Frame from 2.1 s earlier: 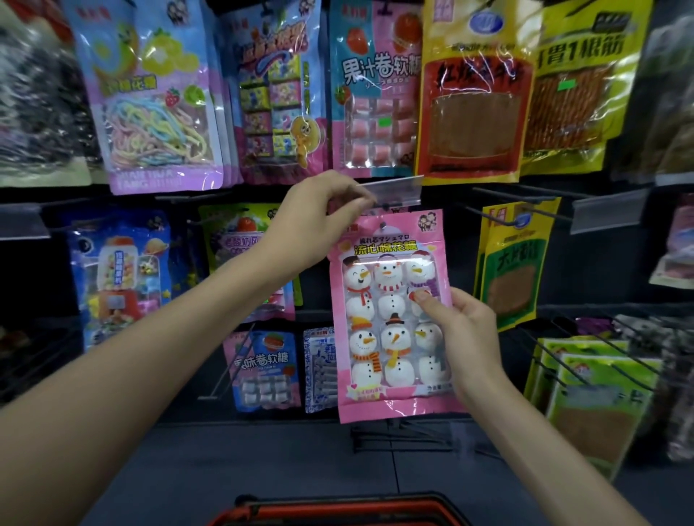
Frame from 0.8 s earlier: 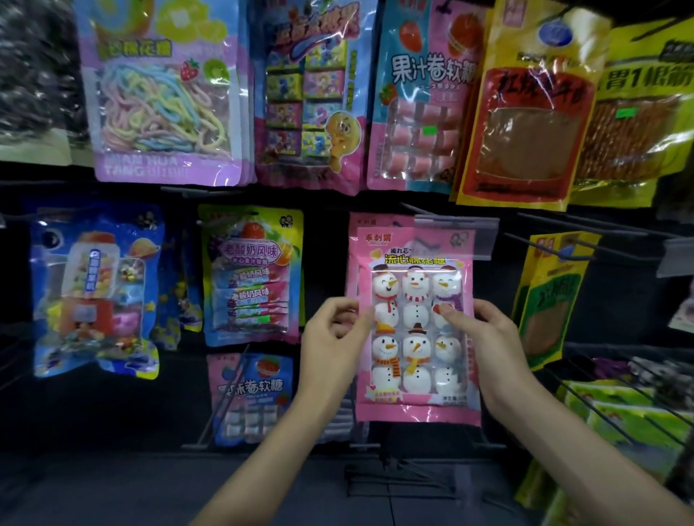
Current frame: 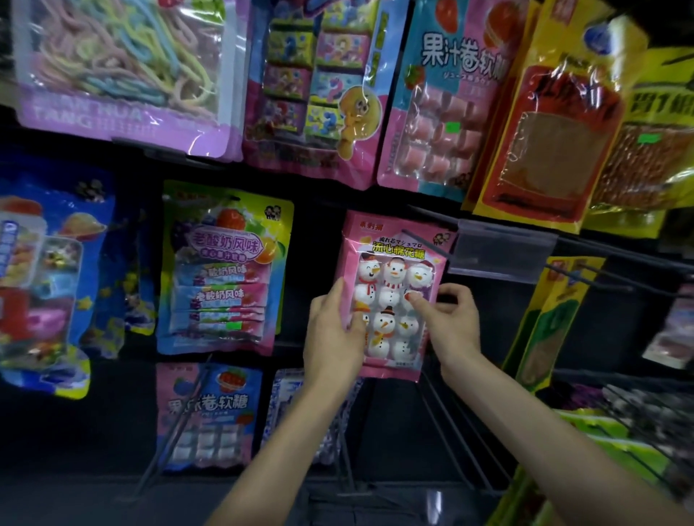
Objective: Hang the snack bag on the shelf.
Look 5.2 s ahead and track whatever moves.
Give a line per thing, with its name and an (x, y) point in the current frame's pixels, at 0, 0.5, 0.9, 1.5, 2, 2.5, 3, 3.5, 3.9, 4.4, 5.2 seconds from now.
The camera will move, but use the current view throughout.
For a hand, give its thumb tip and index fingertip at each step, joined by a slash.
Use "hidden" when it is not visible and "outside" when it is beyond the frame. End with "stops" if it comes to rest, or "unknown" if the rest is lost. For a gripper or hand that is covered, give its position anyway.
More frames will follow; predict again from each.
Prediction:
pink snowman marshmallow bag: (391, 297) (386, 291) (389, 292) (381, 416) stops
left hand: (355, 308)/(336, 271) (360, 316)/(337, 271) (359, 317)/(335, 273) (368, 362)/(355, 308) outside/(365, 525) outside outside outside outside outside (451, 368)/(441, 295)
right hand: (409, 291)/(433, 288) (405, 294)/(430, 285) (404, 298)/(431, 285) (424, 369)/(450, 317) outside outside outside outside outside outside outside/(572, 506)

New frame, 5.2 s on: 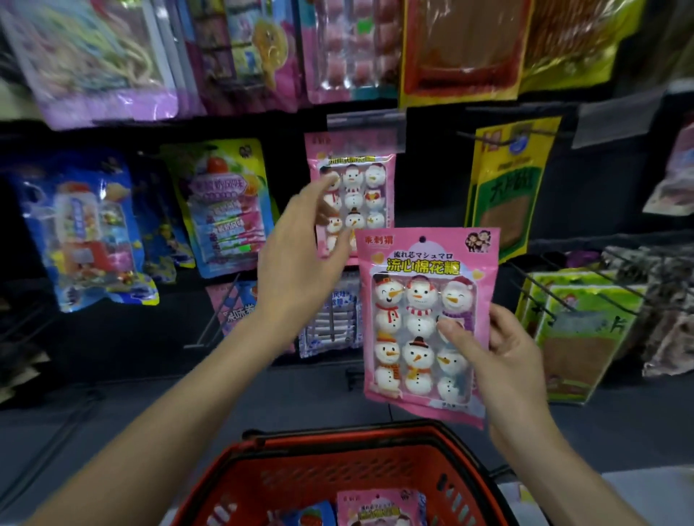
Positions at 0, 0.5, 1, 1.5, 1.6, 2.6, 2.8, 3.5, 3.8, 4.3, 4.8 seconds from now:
pink snowman marshmallow bag: (425, 323) (427, 317) (381, 248) (379, 245) (379, 246) (368, 246) (366, 236) (354, 207) (350, 201) stops
clear plastic price tag holder: (367, 132) (368, 124) (365, 89) (364, 92) (365, 95) (369, 131) stops
left hand: (350, 227)/(333, 177) (345, 135)/(340, 112) (329, 90)/(330, 93) (327, 92)/(331, 100) (326, 99)/(329, 106) (322, 164)/(297, 143) (336, 203)/(333, 215) (333, 205)/(319, 204) (331, 204)/(318, 203) (330, 209)/(316, 204) (322, 237)/(302, 222)
right hand: (446, 325)/(456, 305) (446, 312)/(456, 295) (408, 239)/(412, 222) (404, 222)/(407, 207) (404, 222)/(408, 207) (392, 216)/(393, 211) (389, 213)/(392, 207) (370, 183)/(392, 187) (368, 185)/(387, 189) (366, 202)/(388, 190) (366, 209)/(400, 185)

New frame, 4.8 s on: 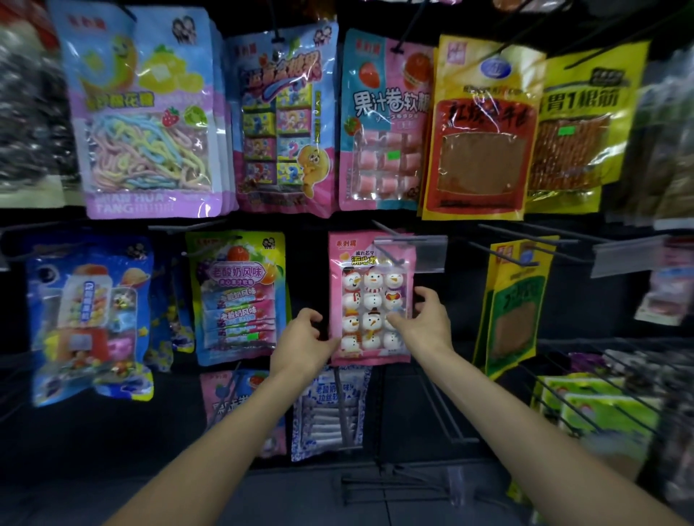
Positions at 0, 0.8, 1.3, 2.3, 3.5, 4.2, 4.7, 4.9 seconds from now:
pink snowman marshmallow bag: (372, 299) (342, 421) stops
pink snowman marshmallow bag: hidden outside outside outside (440, 435) (441, 388) (425, 351) (420, 354)
clear plastic price tag holder: (410, 254) (410, 254) (410, 254) (410, 254) (410, 254) (411, 217) (407, 217) (404, 217)
left hand: (339, 333)/(318, 315) outside outside outside (377, 363)/(366, 324) (389, 232)/(389, 226) (368, 268)/(391, 231) (366, 275)/(387, 230)
right hand: (385, 308)/(417, 286) outside outside outside (457, 441)/(456, 415) (459, 381)/(458, 362) (441, 334)/(442, 316) (437, 334)/(437, 317)

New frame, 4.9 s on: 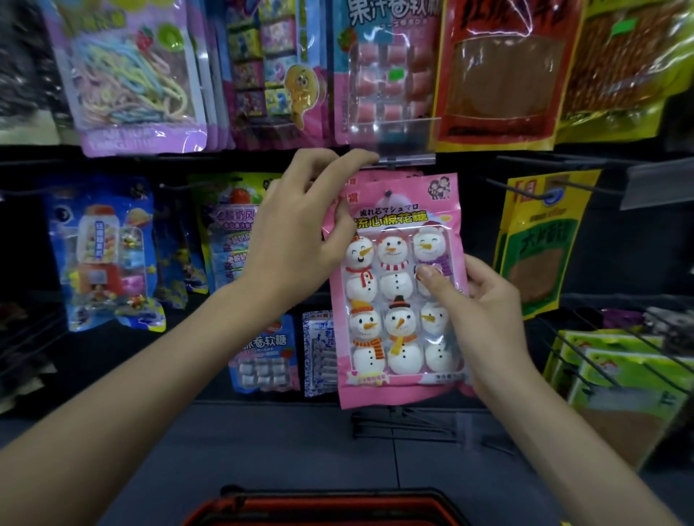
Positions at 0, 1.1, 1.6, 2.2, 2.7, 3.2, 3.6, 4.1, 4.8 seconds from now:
pink snowman marshmallow bag: (398, 290) (375, 246) (374, 242) (358, 254) stops
clear plastic price tag holder: (393, 141) (409, 181) (409, 181) (409, 181) hidden hidden hidden hidden hidden
left hand: (344, 206)/(366, 153) (341, 247)/(332, 238) (343, 246)/(331, 240) (329, 327)/(321, 302) outside/(261, 496) outside outside outside (237, 486)/(254, 496)
right hand: (424, 272)/(427, 254) (392, 237)/(414, 238) (397, 239)/(417, 236) (388, 313)/(417, 283) outside/(314, 517) outside outside outside (328, 513)/(331, 500)

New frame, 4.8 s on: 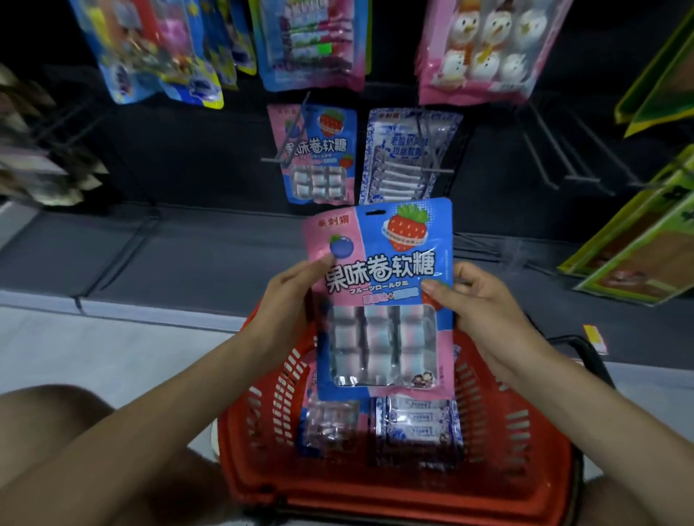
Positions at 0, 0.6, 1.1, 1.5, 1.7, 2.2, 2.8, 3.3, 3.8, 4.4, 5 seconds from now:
blue and pink fruit roll gummy bag: (382, 300) (288, 271) (278, 254) (285, 254) (284, 254) (285, 223) (295, 184) (306, 179) (315, 171) (311, 160) (316, 159)
left hand: (334, 258)/(345, 270) (255, 199)/(263, 217) (246, 182)/(250, 200) (247, 185)/(254, 207) (245, 184)/(250, 206) (252, 199)/(255, 220) (267, 201)/(269, 183) (276, 194)/(271, 180) (287, 193)/(287, 186) (275, 132)/(270, 123) (278, 131)/(271, 117)
right hand: (423, 284)/(422, 276) (315, 234)/(316, 229) (310, 217)/(312, 215) (310, 213)/(311, 212) (308, 213)/(310, 214) (303, 188)/(318, 205) (301, 168)/(327, 186) (316, 187)/(350, 185) (328, 195)/(344, 194) (344, 130)/(349, 126) (349, 118)/(357, 123)

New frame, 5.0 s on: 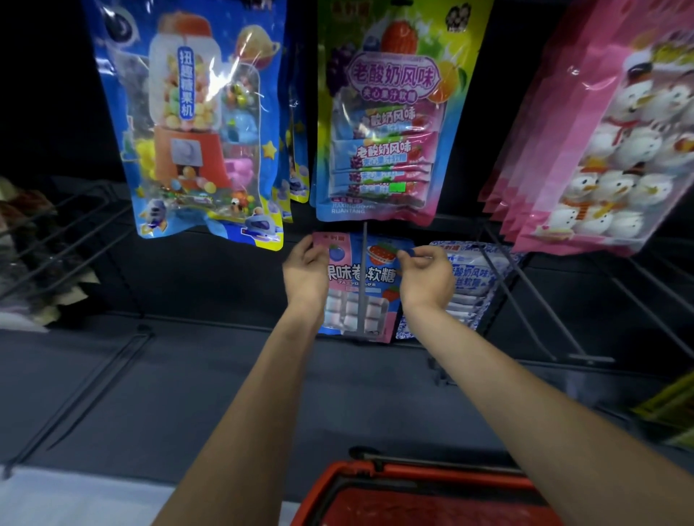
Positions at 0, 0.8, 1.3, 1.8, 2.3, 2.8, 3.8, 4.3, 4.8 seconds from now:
left hand: (320, 256)/(311, 240) (328, 305)/(326, 273) (375, 451)/(353, 389) outside/(336, 525) outside outside (472, 515)/(440, 466) (461, 463)/(467, 481) (377, 418)/(386, 433)
right hand: (405, 248)/(414, 254) (375, 307)/(388, 292) (408, 454)/(418, 365) outside outside outside outside (626, 469)/(563, 461) outside

